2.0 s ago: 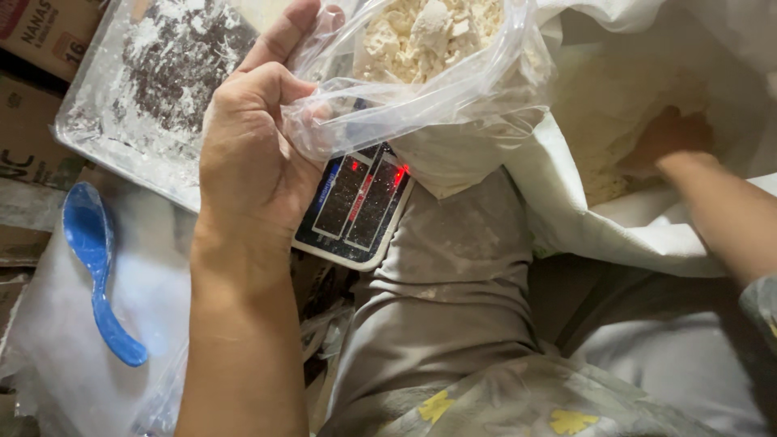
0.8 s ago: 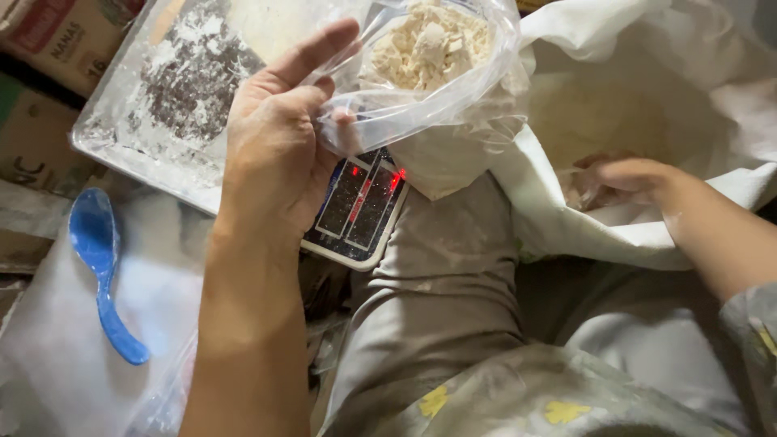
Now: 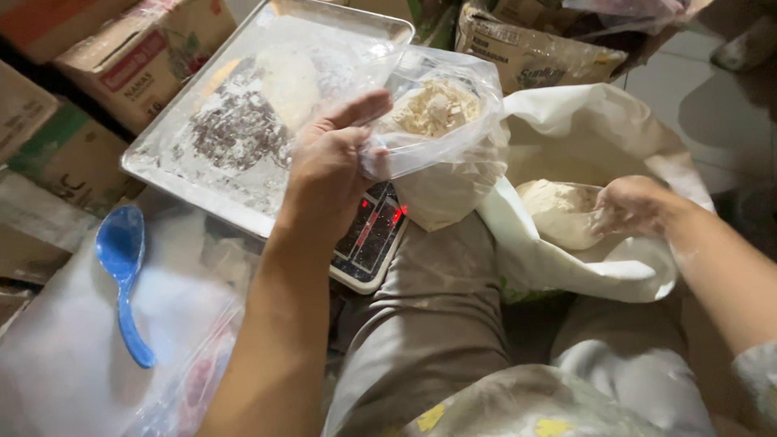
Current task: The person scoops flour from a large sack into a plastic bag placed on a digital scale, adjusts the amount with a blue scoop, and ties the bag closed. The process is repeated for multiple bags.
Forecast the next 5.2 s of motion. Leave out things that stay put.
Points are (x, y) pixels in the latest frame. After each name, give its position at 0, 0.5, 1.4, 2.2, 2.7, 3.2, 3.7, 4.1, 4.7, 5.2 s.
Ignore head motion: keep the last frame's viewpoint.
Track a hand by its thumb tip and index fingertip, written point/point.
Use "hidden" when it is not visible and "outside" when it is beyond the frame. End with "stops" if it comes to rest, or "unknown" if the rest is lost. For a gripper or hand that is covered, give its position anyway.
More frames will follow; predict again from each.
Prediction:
large clear plastic scoop: (561, 212) (599, 147) (500, 33) (469, 1) (445, 6) outside (497, 19) (536, 37) (584, 184) hidden
left hand: (369, 129)/(386, 95) (386, 94)/(388, 46) (393, 63)/(412, 17) (372, 68)/(393, 11) (361, 63)/(374, 1) (349, 60)/(355, 4) (337, 77)/(340, 24) (332, 90)/(335, 39) (331, 84)/(317, 55) (347, 76)/(345, 84)
right hand: (600, 204)/(595, 208) (658, 126)/(646, 136) outside outside outside outside outside outside (613, 157)/(624, 158) (491, 49)/(488, 70)

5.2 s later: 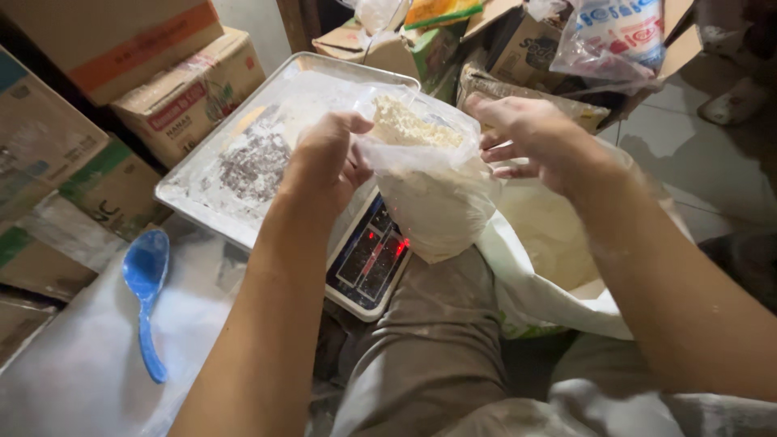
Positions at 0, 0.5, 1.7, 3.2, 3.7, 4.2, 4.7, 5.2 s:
clear plastic bag of flour: (431, 180) (431, 178) (261, 98) (282, 140) stops
blue plastic spoon: (146, 291) (146, 291) hidden (135, 262) (120, 250) (252, 205) (451, 169) (533, 218)
left hand: (360, 123)/(358, 130) (361, 93)/(373, 118) outside (157, 293)/(125, 280) (164, 289)/(140, 284) (283, 256)/(279, 246) (439, 237)/(444, 213) (486, 194)/(451, 169)
right hand: (479, 106)/(479, 123) (473, 107)/(478, 81) outside (326, 182)/(327, 176) (252, 268)/(252, 268) (312, 258)/(292, 263) (455, 227)/(433, 225) (549, 225)/(535, 228)

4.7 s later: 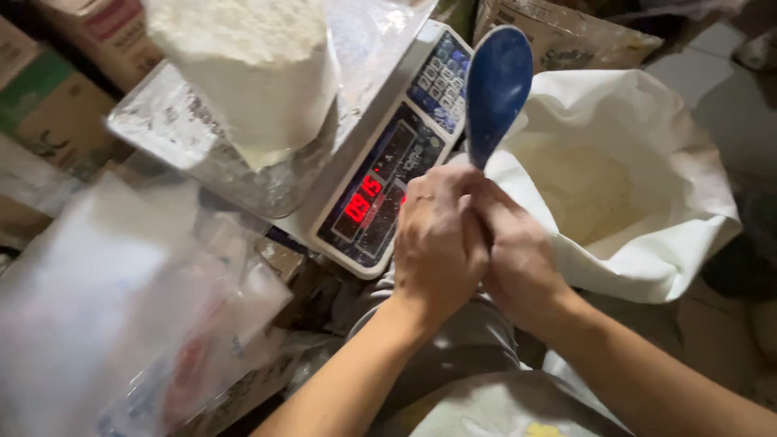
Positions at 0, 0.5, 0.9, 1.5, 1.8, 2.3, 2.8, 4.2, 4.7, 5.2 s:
clear plastic bag of flour: (253, 67) (253, 67) (253, 67) (253, 67) (253, 67) (253, 67) (253, 67) outside (232, 8) (245, 33)
blue plastic spoon: (492, 115) (559, 176) (584, 203) (584, 171) (541, 148) (523, 166) (572, 162) outside outside outside
left hand: (465, 203)/(474, 174) (514, 145)/(474, 112) (508, 150)/(461, 117) (498, 124)/(475, 103) (499, 119)/(477, 98) (492, 132)/(463, 113) (510, 142)/(469, 117) outside outside outside
right hand: (482, 188)/(453, 184) (576, 183)/(559, 185) (587, 195)/(580, 196) (576, 175)/(584, 181) (555, 158)/(555, 168) (536, 176)/(542, 191) (601, 178)/(599, 188) outside unknown

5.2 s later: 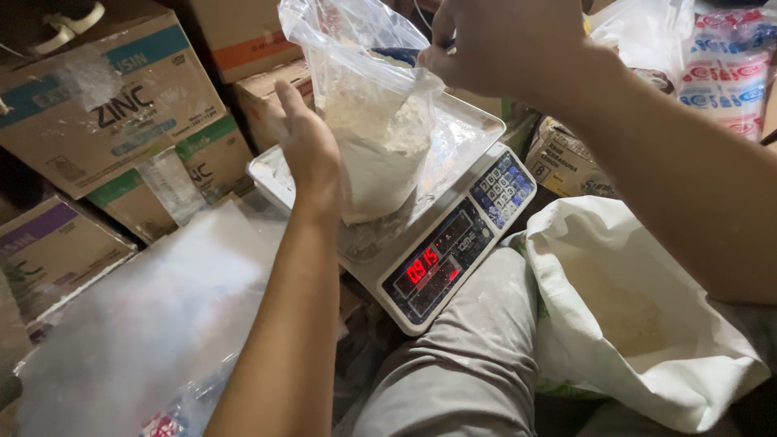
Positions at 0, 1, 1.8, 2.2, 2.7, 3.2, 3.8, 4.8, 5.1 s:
blue plastic spoon: (398, 58) (478, 71) (550, 220) (647, 278) (607, 278) (573, 264) (568, 278) (644, 275) (627, 233)
left hand: (279, 79)/(268, 90) (298, 135)/(335, 128) (347, 183)/(360, 185) (439, 199)/(449, 202) (470, 209)/(478, 213) (470, 211)/(477, 217) (472, 211)/(479, 216) (537, 236)/(548, 242) (513, 209)/(522, 217)
right hand: (427, 70)/(447, 45) (520, 127)/(512, 126) (586, 273)/(574, 274) (674, 316)/(673, 327) (634, 304)/(643, 305) (582, 278)/(593, 280) (579, 282)/(577, 290) (694, 298)/(688, 312) (699, 256)/(686, 265)

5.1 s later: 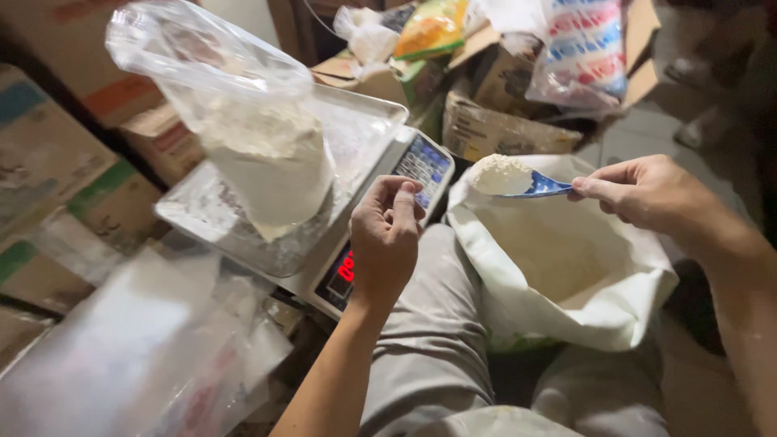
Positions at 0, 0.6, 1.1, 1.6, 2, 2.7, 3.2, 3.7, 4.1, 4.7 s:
blue plastic spoon: (522, 182) (363, 47) (238, 50) (244, 34) (247, 23) (229, 13) (237, 5) (312, 34) (426, 92) (615, 198)
left hand: (408, 185)/(420, 190) (241, 154)/(237, 146) (179, 159)/(198, 152) (160, 180)/(187, 174) (171, 187)/(204, 176) (164, 195)/(198, 181) (158, 198)/(191, 184) (269, 169)/(299, 170) (394, 164)/(408, 171) (494, 200)/(490, 185)
right hand: (580, 188)/(574, 199) (460, 24)/(459, 43) (288, 42)/(301, 27) (300, 30)/(316, 12) (316, 11)/(330, 3) (314, 6)/(330, 2) outside (398, 33)/(403, 41) (495, 102)/(498, 116) (648, 230)/(649, 222)

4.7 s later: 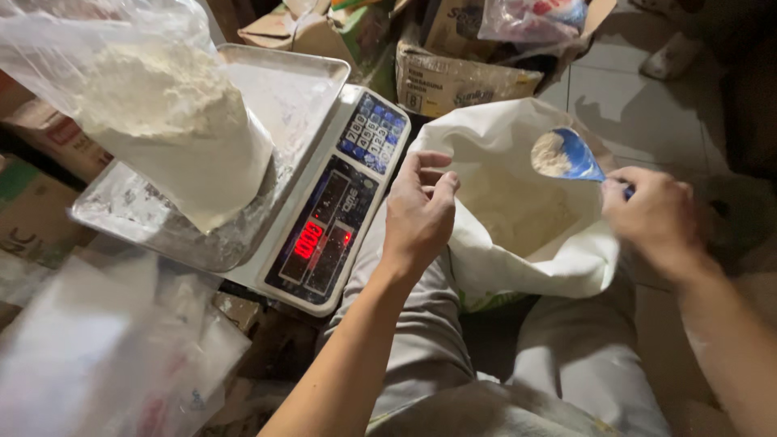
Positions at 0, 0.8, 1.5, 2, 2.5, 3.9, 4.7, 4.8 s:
clear plastic bag of flour: (170, 119) (170, 119) (170, 119) (170, 119) (170, 119) (215, 114) (401, 160) (407, 172)
blue plastic spoon: (573, 159) (421, 220) (66, 368) (60, 370) (58, 360) stops
left hand: (449, 176)/(444, 160) (319, 204)/(311, 198) (6, 368)/outside (68, 363)/(60, 357) (99, 258)/(79, 257) outside outside/(317, 8) (364, 19)/(342, 31)
right hand: (607, 188)/(608, 180) (493, 218)/(486, 227) (134, 353)/(150, 349) (142, 386)/(99, 359) (228, 267)/(201, 236) outside (463, 9)/(497, 13) (471, 52)/(492, 35)

